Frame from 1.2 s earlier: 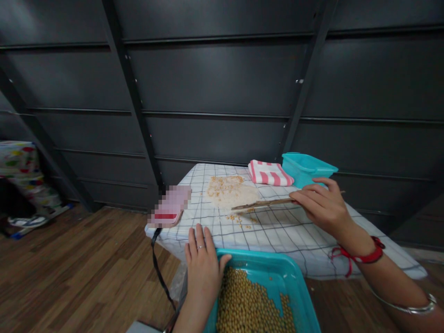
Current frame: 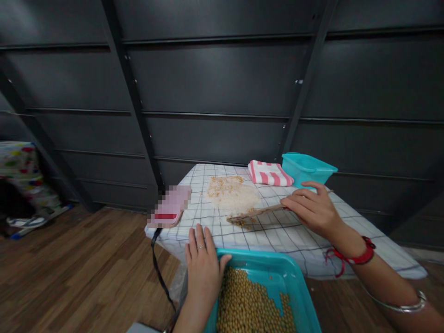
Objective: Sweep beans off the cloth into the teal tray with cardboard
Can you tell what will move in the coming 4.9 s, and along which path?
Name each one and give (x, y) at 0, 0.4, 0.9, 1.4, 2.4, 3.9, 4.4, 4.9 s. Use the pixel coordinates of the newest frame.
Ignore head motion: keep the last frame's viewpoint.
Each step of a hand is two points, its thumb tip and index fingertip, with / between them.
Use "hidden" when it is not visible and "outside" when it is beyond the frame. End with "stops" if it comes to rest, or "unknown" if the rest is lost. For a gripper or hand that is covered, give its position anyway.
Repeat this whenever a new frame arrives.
brown cardboard strip: (274, 208) (279, 213) (283, 217) (286, 222) (287, 222) (283, 212) (318, 229) (314, 234)
small bunch of loose soybeans: (243, 221) (246, 226) (249, 230) (250, 233) (253, 241) stops
right hand: (288, 203)/(282, 205) (297, 207)/(291, 210) (307, 210)/(297, 213) (312, 217)/(302, 220) (312, 218)/(303, 221) (303, 209)/(295, 211) (344, 227)/(325, 227) (339, 232)/(320, 234)

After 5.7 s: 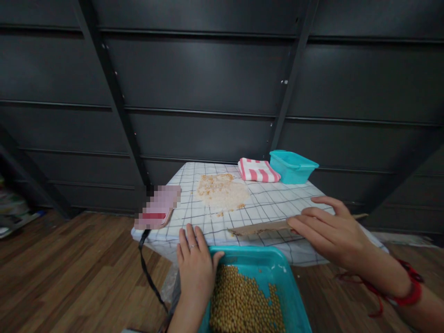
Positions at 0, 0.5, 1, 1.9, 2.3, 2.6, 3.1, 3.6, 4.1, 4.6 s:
brown cardboard strip: (281, 227) (295, 212) (286, 199) (281, 207) (278, 209) (278, 210) (280, 214) (284, 241) (287, 238) (273, 204)
right hand: (304, 225)/(290, 227) (316, 208)/(306, 209) (297, 193)/(290, 194) (296, 201)/(288, 203) (290, 202)/(284, 203) (293, 204)/(286, 206) (296, 209)/(287, 210) (321, 248)/(299, 248) (329, 238)/(307, 238) (279, 200)/(274, 201)

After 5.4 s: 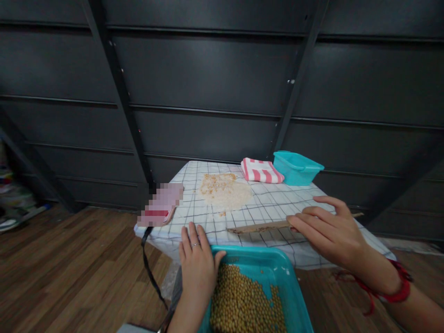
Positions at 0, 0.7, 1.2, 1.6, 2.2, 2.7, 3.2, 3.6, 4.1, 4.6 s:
brown cardboard strip: (280, 225) (269, 209) (266, 214) (264, 211) (265, 214) (267, 216) (269, 219) (272, 222) (276, 231) (287, 248)
right hand: (298, 221)/(288, 224) (278, 205)/(272, 205) (277, 210)/(269, 209) (273, 207)/(266, 208) (276, 211)/(268, 210) (278, 211)/(270, 211) (285, 215)/(277, 215) (286, 217)/(280, 220) (302, 232)/(287, 232) (329, 265)/(302, 257)

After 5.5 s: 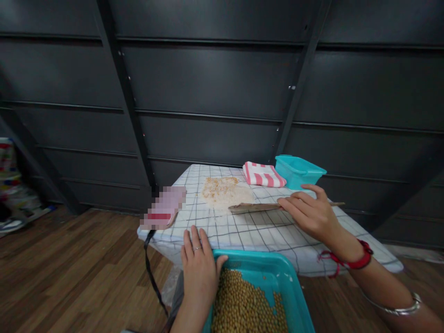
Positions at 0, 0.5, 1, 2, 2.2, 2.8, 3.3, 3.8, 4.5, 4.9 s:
brown cardboard strip: (275, 207) (257, 214) (251, 223) (248, 207) (257, 201) (260, 196) (265, 171) (265, 179) (262, 178) (260, 177)
right hand: (284, 204)/(279, 204) (262, 216)/(256, 215) (261, 223)/(252, 221) (250, 207)/(244, 206) (266, 198)/(259, 198) (265, 199)/(258, 201) (273, 164)/(267, 163) (271, 172)/(261, 172) (262, 172)/(254, 172) (260, 171)/(255, 171)

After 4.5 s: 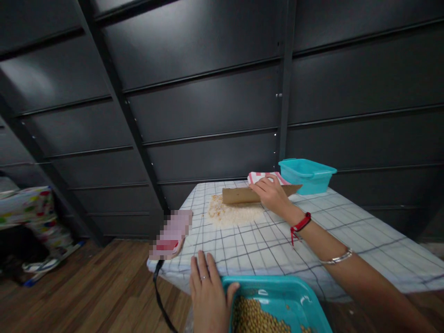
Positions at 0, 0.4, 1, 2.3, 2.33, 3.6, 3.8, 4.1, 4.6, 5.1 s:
brown cardboard strip: (257, 194) (255, 193) (257, 193) (255, 194) (255, 195) (253, 196) (256, 197) (259, 202) (262, 205) (261, 206)
right hand: (256, 188)/(249, 188) (252, 188)/(249, 187) (258, 188)/(248, 190) (255, 190)/(246, 190) (255, 191)/(246, 191) (254, 192)/(245, 193) (258, 193)/(247, 194) (260, 193)/(252, 195) (260, 194)/(255, 196) (264, 198)/(257, 200)

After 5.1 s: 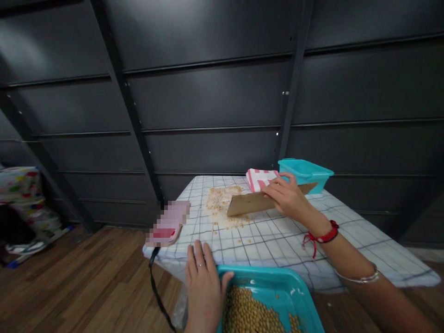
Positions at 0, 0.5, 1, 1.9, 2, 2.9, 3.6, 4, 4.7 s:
brown cardboard strip: (264, 200) (271, 208) (270, 214) (274, 224) (274, 224) (274, 221) (282, 216) (286, 215) (287, 219)
left hand: (227, 265)/(207, 243) (227, 265)/(206, 244) (226, 266)/(204, 243) (225, 265)/(203, 245) (225, 265)/(203, 244) (223, 263)/(204, 242) (223, 263)/(204, 242) (216, 270)/(220, 244) (222, 276)/(227, 249)
right hand: (268, 192)/(260, 193) (278, 201)/(269, 202) (281, 205)/(269, 208) (287, 217)/(275, 222) (287, 217)/(276, 222) (289, 214)/(275, 220) (292, 208)/(283, 212) stops

